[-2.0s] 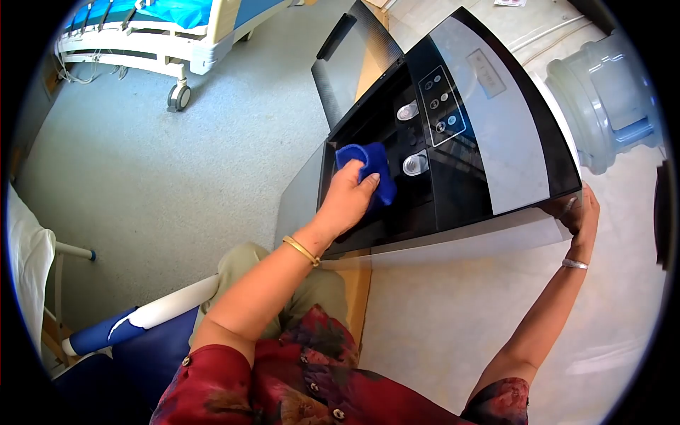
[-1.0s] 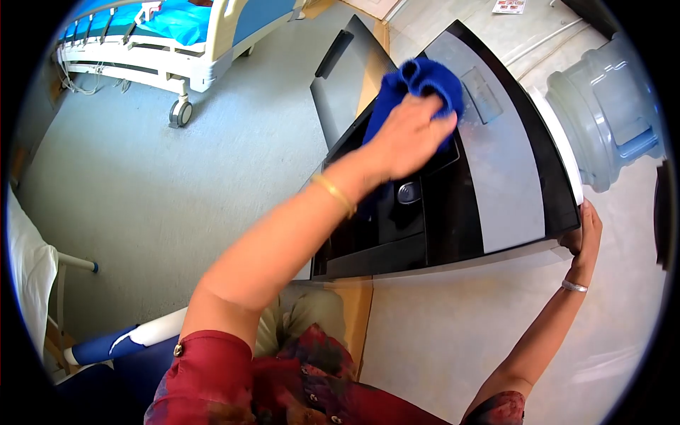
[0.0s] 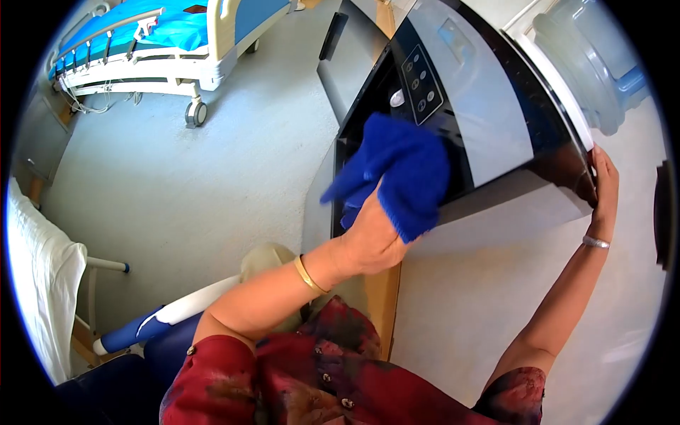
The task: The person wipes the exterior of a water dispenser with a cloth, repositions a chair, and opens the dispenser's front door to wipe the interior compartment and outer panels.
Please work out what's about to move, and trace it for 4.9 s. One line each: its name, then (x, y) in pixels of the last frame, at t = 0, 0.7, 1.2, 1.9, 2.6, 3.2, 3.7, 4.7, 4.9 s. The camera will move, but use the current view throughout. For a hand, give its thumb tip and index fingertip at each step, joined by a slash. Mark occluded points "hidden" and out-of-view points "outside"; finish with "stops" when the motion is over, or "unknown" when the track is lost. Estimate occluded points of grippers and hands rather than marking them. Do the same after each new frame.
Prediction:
blue cloth: (398, 168) (328, 224) (326, 203) (321, 164) (314, 227) (340, 221) (447, 219) (569, 242) (593, 174)
left hand: (422, 222)/(432, 201) (337, 244)/(339, 238) (339, 218)/(337, 219) (333, 169)/(329, 169) (318, 223)/(322, 229) (339, 226)/(357, 239) (466, 289)/(463, 235) (457, 257)/(449, 185) (600, 145)/(558, 63)
right hand: (597, 146)/(587, 147) (598, 147)/(591, 143) (599, 152)/(591, 149) (596, 155)/(590, 149) (606, 155)/(600, 150) (598, 148)/(589, 140) (622, 202)/(619, 188) (571, 210)/(574, 204) (576, 157)/(587, 144)

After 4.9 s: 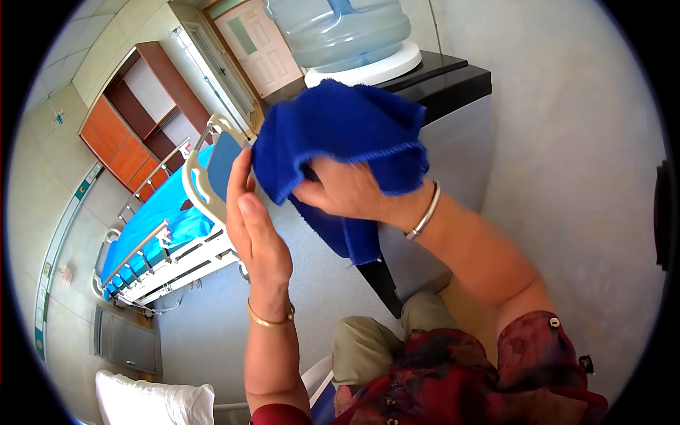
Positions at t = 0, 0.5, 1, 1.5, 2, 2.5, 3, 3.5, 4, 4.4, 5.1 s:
blue cloth: (340, 136) (455, 82) (479, 97) (451, 71) (435, 68) (484, 136) (456, 221) (425, 228) (479, 195) (453, 238) (452, 164)
left hand: (246, 197)/(249, 156) (310, 165)/(302, 140) (306, 161)/(298, 144) (307, 157)/(298, 141) stops
right hand: (291, 175)/(298, 150) (435, 93)/(432, 75) (451, 52)/(446, 44) (415, 47)/(405, 46) (418, 50)/(424, 53) (490, 89)/(472, 100) (466, 209)/(478, 205) (386, 251)/(391, 236) (454, 195)/(466, 178) (432, 239)/(447, 227) (411, 192)/(412, 175)

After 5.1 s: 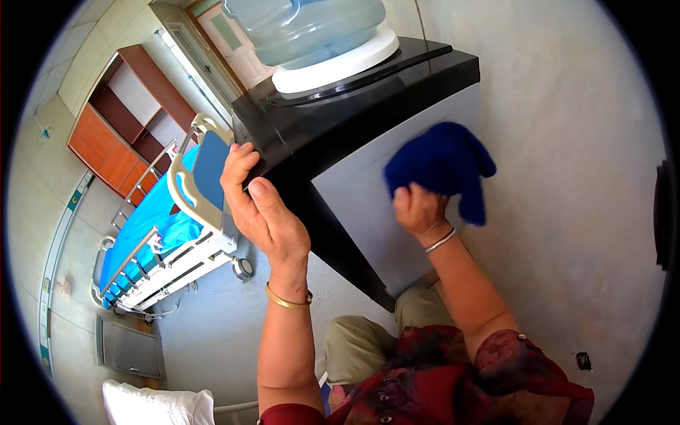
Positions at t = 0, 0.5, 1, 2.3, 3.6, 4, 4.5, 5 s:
blue cloth: (438, 161) (440, 239) (395, 264) (443, 242) (382, 207) (298, 107) (259, 98) (282, 100)
right hand: (392, 194)/(394, 175) (439, 228)/(453, 218) (356, 287)/(359, 275) (451, 228)/(461, 223) (340, 241)/(334, 223) (270, 194)/(259, 166) (223, 164)/(252, 150) (278, 168)/(281, 142)

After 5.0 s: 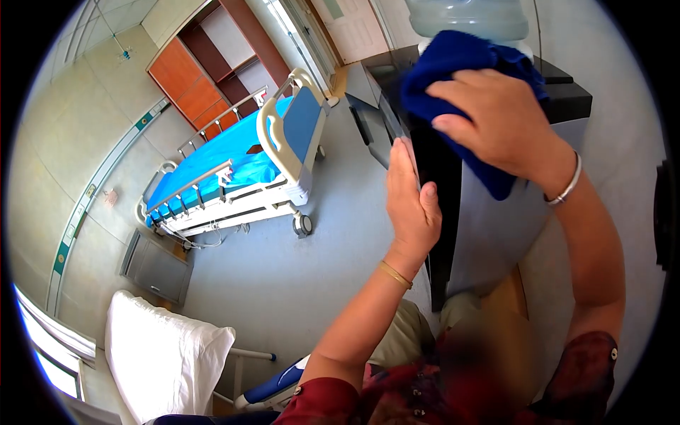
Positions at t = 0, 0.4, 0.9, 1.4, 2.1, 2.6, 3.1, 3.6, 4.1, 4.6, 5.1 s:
blue cloth: (462, 69) (551, 82) (576, 183) (485, 113) (424, 90) (424, 112) (470, 96) (428, 134) (430, 153) (518, 81) (572, 135)
left hand: (433, 182)/(402, 140) (409, 258)/(401, 234) (333, 320)/(332, 318) (339, 320)/(338, 318) (344, 325)/(343, 324) stops
right hand: (443, 122)/(448, 102) (554, 102)/(550, 83) (593, 133)/(590, 140) (474, 121)/(461, 85) (384, 94)/(384, 73) (409, 136)/(400, 86) (476, 114)/(461, 79) (384, 123)/(384, 85) (368, 136)/(386, 119) (491, 115)/(496, 90) (586, 97)/(589, 89)

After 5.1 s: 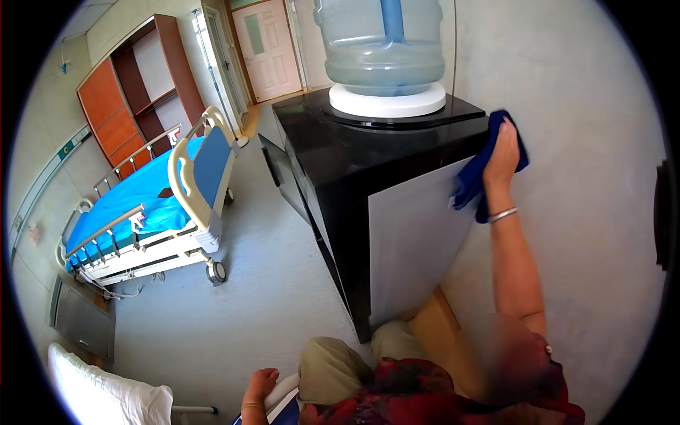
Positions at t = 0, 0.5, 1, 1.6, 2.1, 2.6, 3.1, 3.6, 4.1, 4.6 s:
blue cloth: (483, 165) (399, 243) (471, 185) (454, 240) (390, 277) (474, 207) (458, 226) (445, 231) (454, 249) (449, 245)
left hand: (276, 372)/(277, 372) (275, 372)/(275, 372) (277, 373)/(276, 375) (275, 371)/(276, 371) (274, 372)/(275, 371) (274, 340)/(269, 327) (351, 174)/(320, 155) (291, 160)/(274, 144) (303, 190)/(272, 168) (290, 190)/(270, 169)
right hand: (499, 128)/(503, 120) (361, 265)/(361, 254) (430, 187)/(449, 166) (454, 221)/(472, 214) (357, 288)/(370, 278) (444, 198)/(466, 187) (475, 191)/(474, 196) (458, 206)/(463, 208) (466, 228)/(472, 225) (458, 225)/(466, 224)

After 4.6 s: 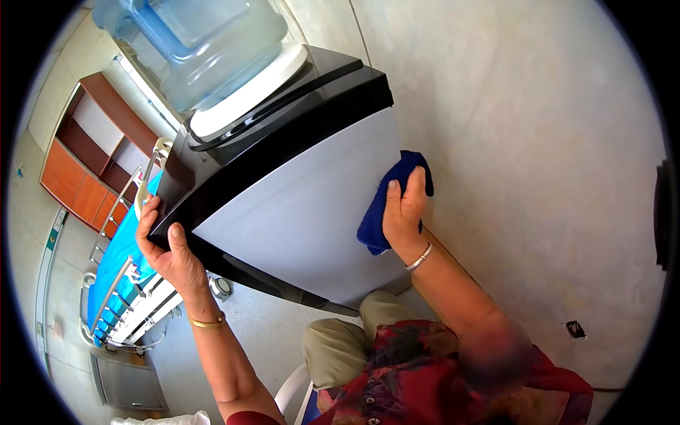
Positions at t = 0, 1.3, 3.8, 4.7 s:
blue cloth: (385, 204) (380, 88) (411, 97) (420, 101)
black and grey water dispenser: (292, 189) (293, 179) (335, 176) (320, 163)
left hand: (176, 222)/(159, 209) (219, 193)/(189, 190) (259, 150)/(224, 147) (231, 160)/(202, 154)
right hand: (388, 179)/(398, 173) (356, 39)/(360, 43) (383, 31)/(381, 40) (422, 41)/(417, 46)

